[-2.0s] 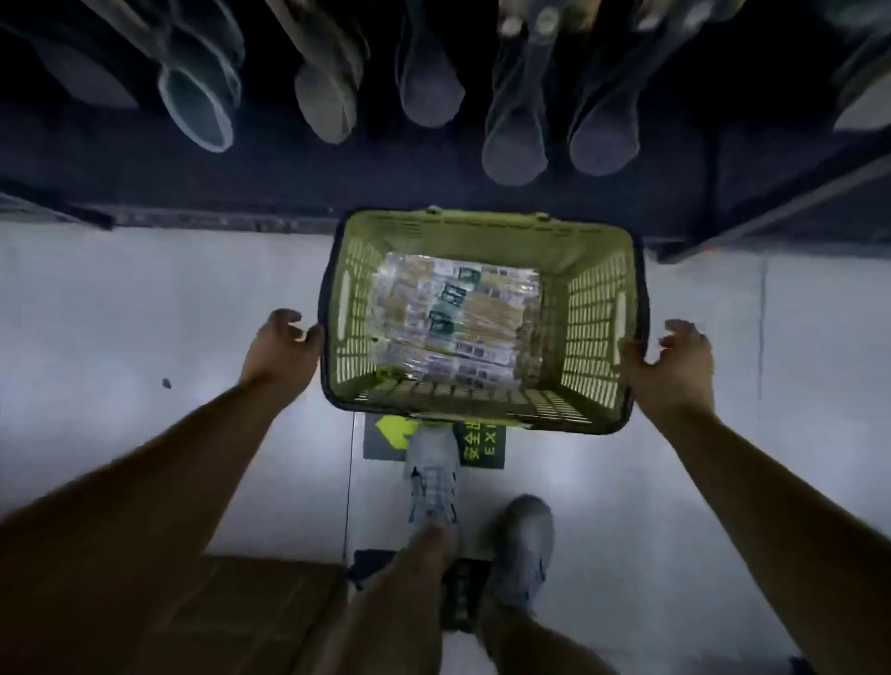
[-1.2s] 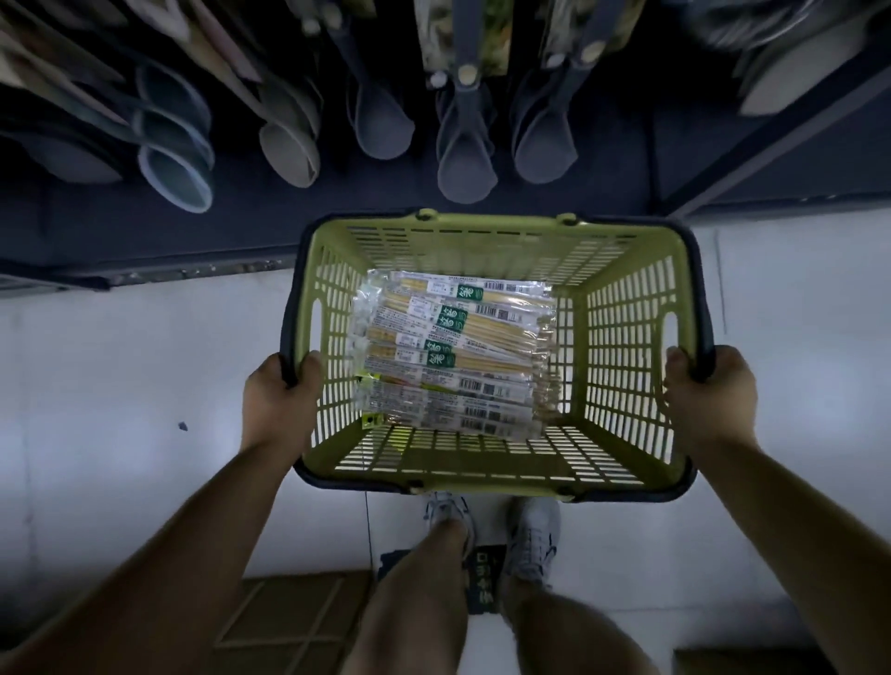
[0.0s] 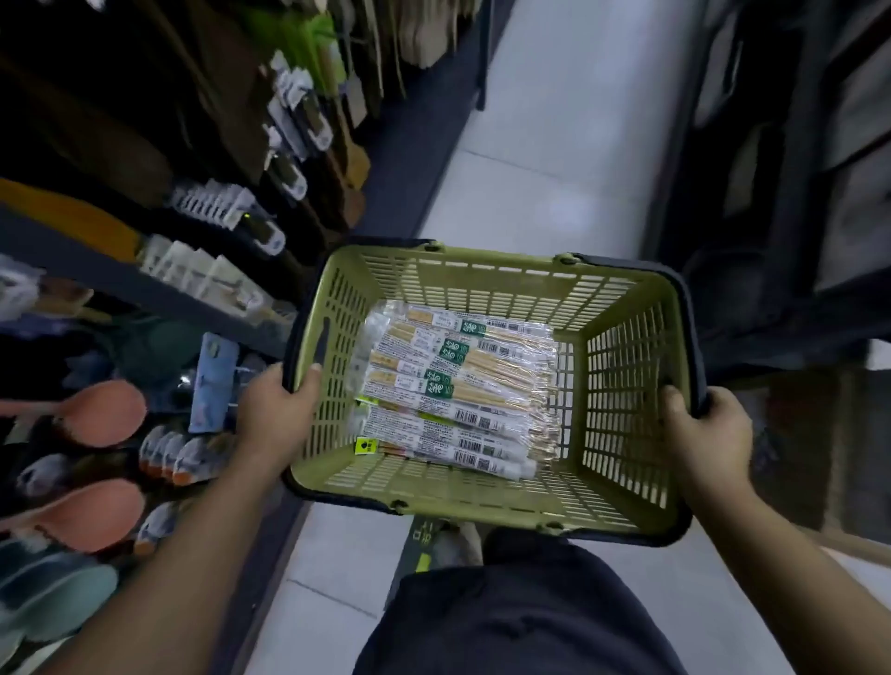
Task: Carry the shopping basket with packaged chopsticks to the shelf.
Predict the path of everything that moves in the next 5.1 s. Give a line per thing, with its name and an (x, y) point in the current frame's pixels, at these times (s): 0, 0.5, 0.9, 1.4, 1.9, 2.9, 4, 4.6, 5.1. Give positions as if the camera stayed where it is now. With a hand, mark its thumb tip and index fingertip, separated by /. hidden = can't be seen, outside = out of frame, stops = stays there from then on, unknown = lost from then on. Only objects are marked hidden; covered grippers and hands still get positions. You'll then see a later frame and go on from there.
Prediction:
green plastic shopping basket: (493, 391) (547, 186) (578, 59) outside outside outside outside outside outside
left hand: (314, 365)/(312, 391) (392, 133)/(388, 147) outside/(438, 15) outside outside outside outside outside outside
right hand: (672, 389)/(672, 394) (713, 190)/(712, 203) (727, 60)/(724, 78) outside outside outside outside outside outside

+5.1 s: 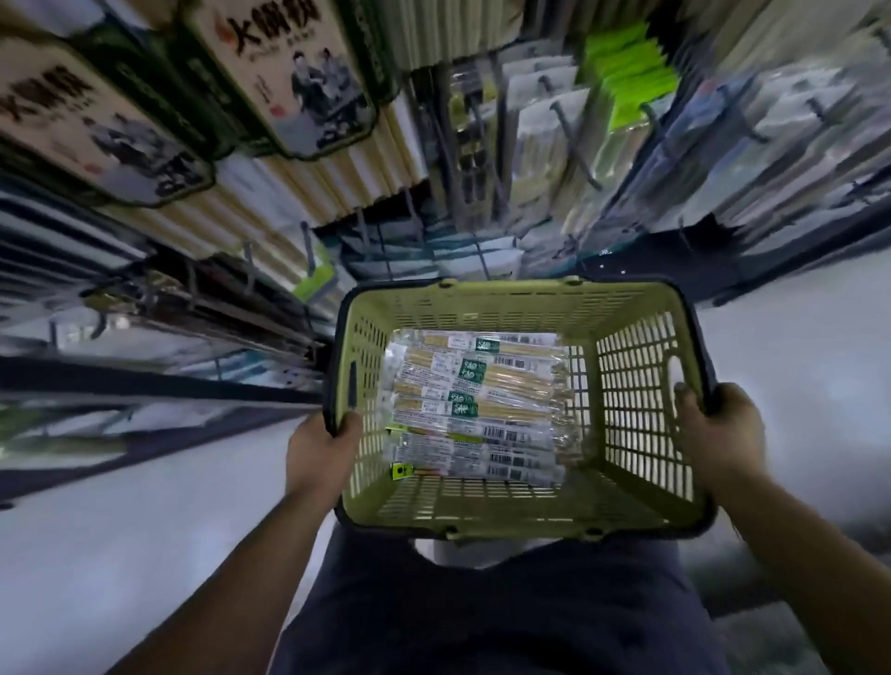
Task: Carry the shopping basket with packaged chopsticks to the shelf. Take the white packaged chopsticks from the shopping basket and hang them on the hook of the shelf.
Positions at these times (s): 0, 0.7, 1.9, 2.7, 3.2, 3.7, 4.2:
green plastic shopping basket: (522, 409) (466, 432) (456, 434) (441, 440) stops
bunch of white chopstick packs: hidden hidden hidden (424, 413) (373, 440) (380, 439) (389, 438)
left hand: (351, 412)/(346, 434) (373, 444)/(376, 458) (380, 435)/(386, 449) (385, 430)/(372, 426) (367, 426)/(369, 427) (371, 423)/(373, 425) (379, 421)/(384, 420)
right hand: (684, 386)/(690, 406) (556, 397)/(562, 407) (450, 439)/(448, 420) (425, 422)/(425, 418) (436, 422)/(438, 414) (434, 423)/(433, 405) (413, 419)/(416, 418)

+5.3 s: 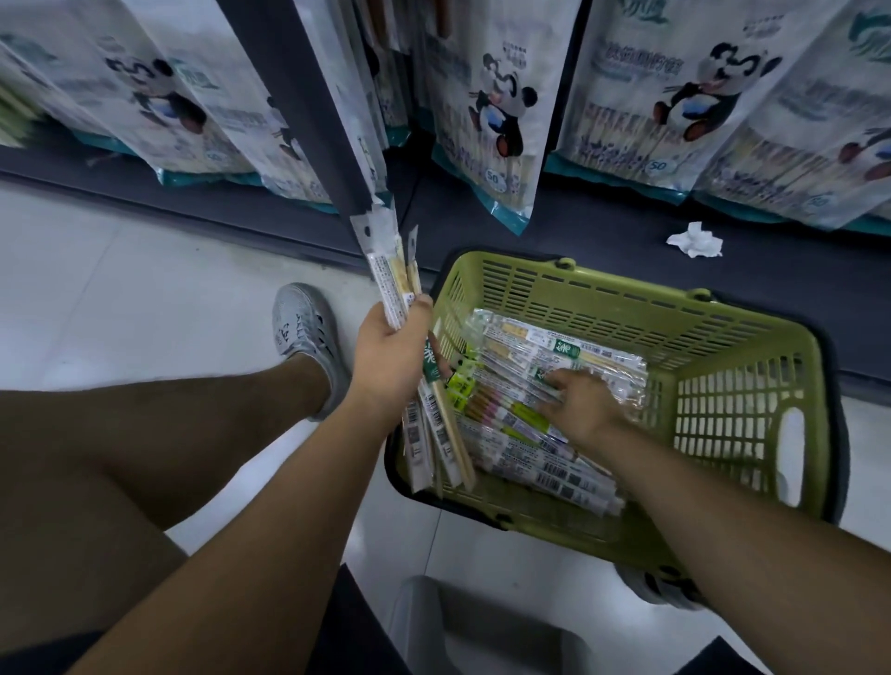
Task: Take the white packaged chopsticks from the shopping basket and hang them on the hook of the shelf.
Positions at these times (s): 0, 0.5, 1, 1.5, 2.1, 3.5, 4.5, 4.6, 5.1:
bunch of white chopstick packs: (414, 355) (421, 351) (428, 353) (559, 306) hidden hidden hidden hidden hidden
left hand: (422, 297)/(421, 309) (432, 298)/(428, 311) (437, 293)/(432, 305) (611, 212)/(571, 189) unknown
right hand: (535, 403)/(547, 380) (540, 384)/(544, 369) (547, 379)/(555, 390) (562, 304)/(598, 194) unknown

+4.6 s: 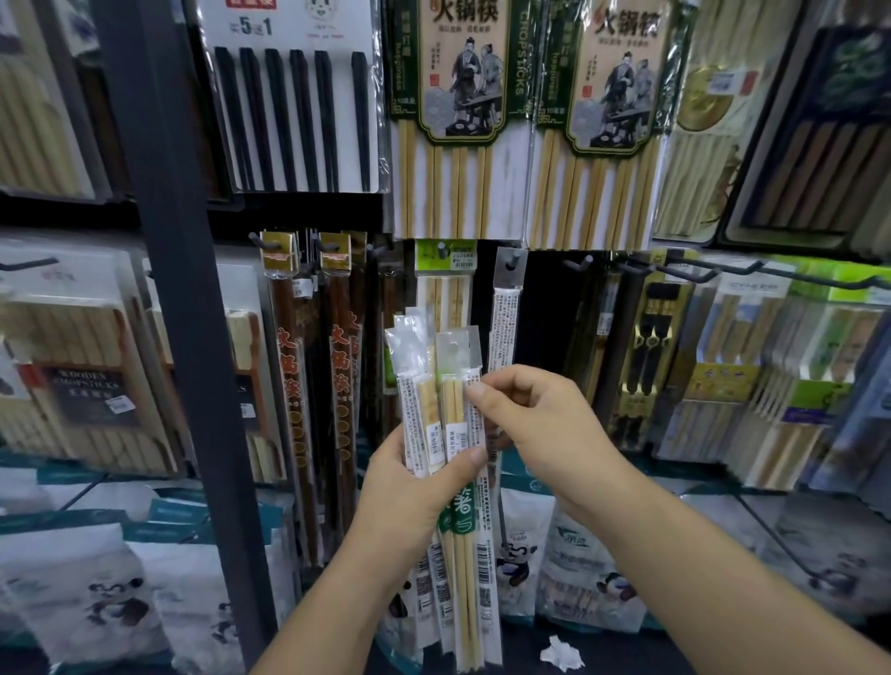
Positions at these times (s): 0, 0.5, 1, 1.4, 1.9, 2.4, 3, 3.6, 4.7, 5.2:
bunch of white chopstick packs: (443, 490) (433, 490) (429, 490) (432, 490) (423, 478) (426, 488) (424, 489) (423, 487) (429, 490) (416, 491)
white chopstick pack: (479, 498) (529, 427) (520, 420) (514, 365) (503, 317) hidden hidden hidden hidden hidden
white chopstick pack with green label: (461, 501) (452, 502) (448, 500) (448, 497) (458, 483) (495, 402) (486, 383) (486, 383) hidden hidden
white chopstick pack: hidden hidden hidden hidden hidden hidden (451, 498) (507, 411) (484, 389) (484, 389)
white chopstick pack with green label: hidden hidden hidden hidden hidden hidden hidden hidden (458, 478) (512, 425)
left hand: (488, 454)/(469, 421) (475, 448)/(456, 426) (468, 449)/(452, 426) (481, 452)/(456, 417) (464, 425)/(455, 405) (452, 436)/(456, 426) (457, 431)/(452, 422) (447, 439)/(450, 439) (476, 454)/(464, 436) (461, 444)/(444, 452)
right hand: (470, 384)/(466, 394) (528, 281)/(519, 296) (523, 271)/(513, 300) (519, 304)/(524, 329) (477, 345)/(472, 363) (525, 267)/(513, 294) (487, 333)/(487, 355) (524, 273)/(512, 298) (459, 351)/(457, 376) (528, 266)/(523, 319)

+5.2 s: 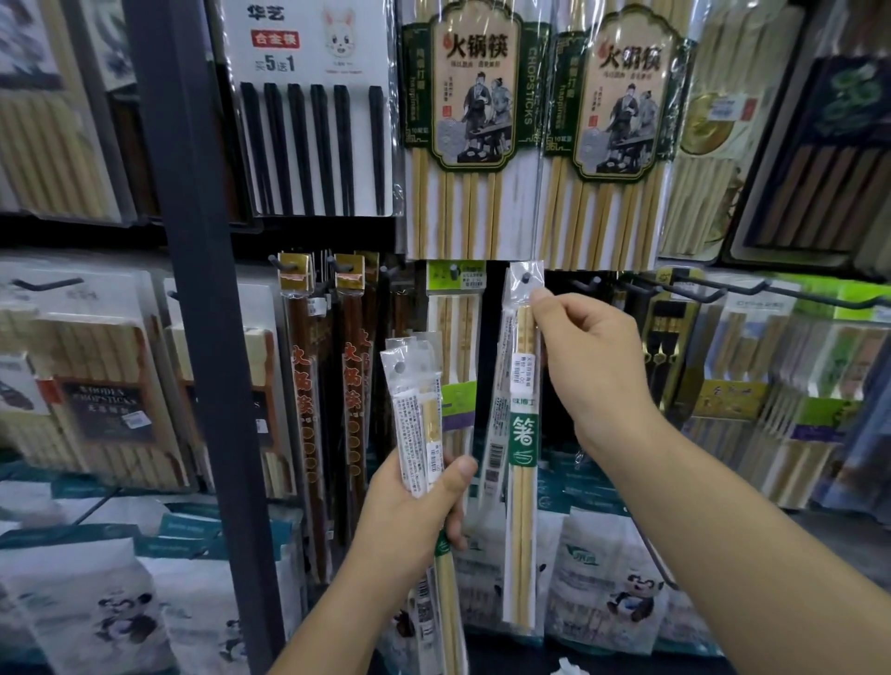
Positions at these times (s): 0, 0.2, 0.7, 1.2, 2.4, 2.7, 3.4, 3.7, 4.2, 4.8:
white chopstick pack with green label: (523, 443) (524, 443) (518, 405) (513, 354) (513, 354) hidden hidden hidden hidden hidden
white chopstick pack with green label: hidden hidden hidden (455, 526) (517, 442) (498, 389) (512, 415) hidden hidden hidden
white chopstick pack: hidden hidden hidden hidden hidden (444, 511) (485, 441) (507, 430) (512, 399) (514, 345)
white chopstick pack: hidden hidden hidden hidden hidden hidden hidden hidden (439, 489) (461, 485)
left hand: (474, 461)/(456, 469) (471, 454)/(456, 462) (439, 432)/(454, 458) (464, 446)/(478, 462) (447, 440)/(465, 462) (457, 444)/(472, 463) (449, 439)/(473, 437) (448, 443)/(456, 481) (440, 436)/(473, 474) (463, 444)/(487, 439)
right hand: (538, 287)/(533, 338) (536, 288)/(531, 338) (536, 312)/(535, 350) (446, 390)/(459, 388) (531, 297)/(534, 342) (531, 313)/(532, 336) (524, 321)/(512, 341) (538, 297)/(530, 321) (532, 299)/(526, 340) (477, 368)/(469, 380)

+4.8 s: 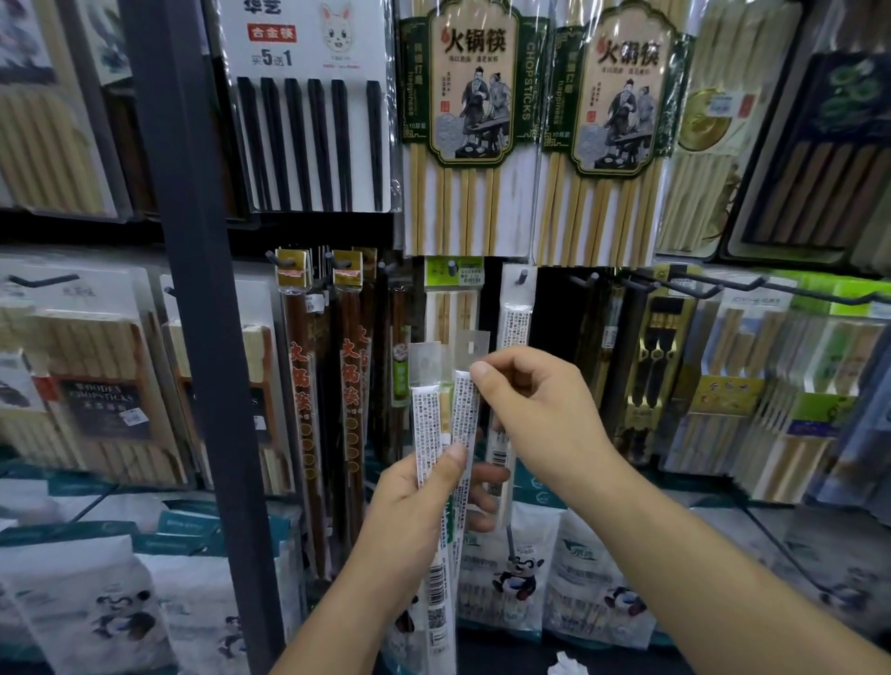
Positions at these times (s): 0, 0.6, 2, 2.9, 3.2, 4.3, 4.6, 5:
white chopstick pack: (459, 480) (509, 428) hidden hidden hidden hidden hidden hidden
white chopstick pack with green label: hidden (431, 505) (496, 426) (519, 421) (518, 404) hidden hidden hidden
white chopstick pack: (433, 508) (419, 505) (431, 493) (441, 495) (462, 500) (522, 427) (515, 421) (510, 394)
left hand: (461, 439)/(485, 434) (441, 437)/(470, 441) (443, 437)/(460, 446) (457, 445)/(470, 448) (483, 450)/(487, 434) (519, 377)/(518, 356) (517, 388)/(516, 380) (519, 324)/(500, 306)
right hand: (475, 364)/(467, 376) (533, 283)/(525, 316) (525, 295)/(511, 326) (534, 288)/(530, 330) (508, 338)/(506, 363) (539, 286)/(536, 316) (539, 298)/(532, 325) (502, 380)/(519, 325)

